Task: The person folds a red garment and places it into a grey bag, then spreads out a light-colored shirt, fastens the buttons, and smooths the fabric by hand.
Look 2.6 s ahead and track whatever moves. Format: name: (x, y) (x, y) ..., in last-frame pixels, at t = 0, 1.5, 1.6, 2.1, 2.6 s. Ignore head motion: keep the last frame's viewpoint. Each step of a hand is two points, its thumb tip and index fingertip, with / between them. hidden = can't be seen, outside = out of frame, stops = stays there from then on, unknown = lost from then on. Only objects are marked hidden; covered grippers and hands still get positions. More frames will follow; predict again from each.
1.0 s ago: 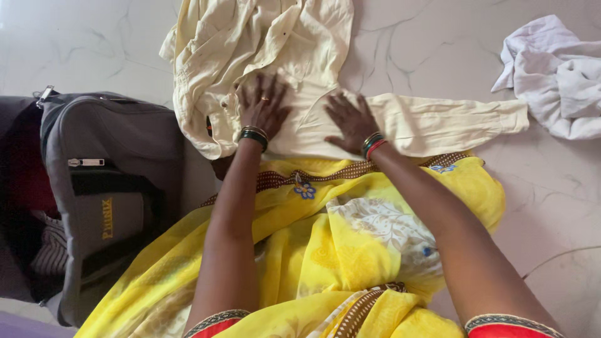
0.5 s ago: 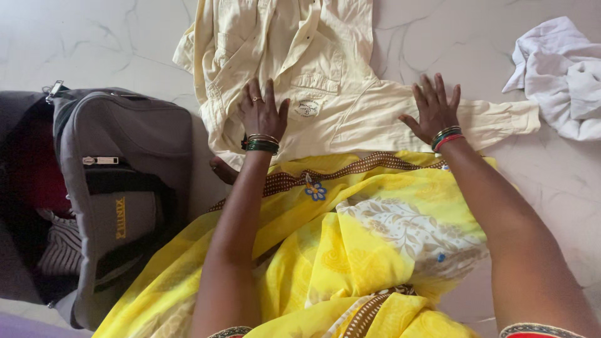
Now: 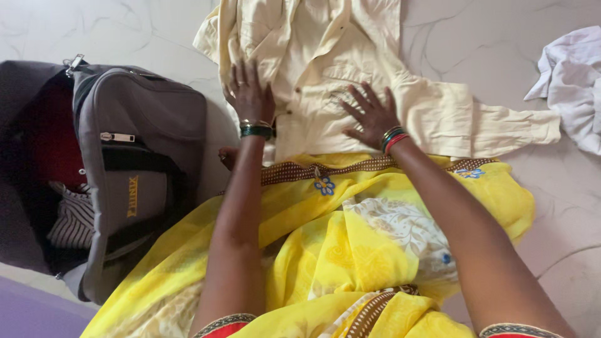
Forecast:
left hand: (268, 84)/(257, 60) (300, 100)/(296, 96) (302, 99)/(298, 95) (310, 106)/(307, 102) (310, 105)/(308, 102)
right hand: (345, 133)/(342, 102) (321, 109)/(319, 101) stops

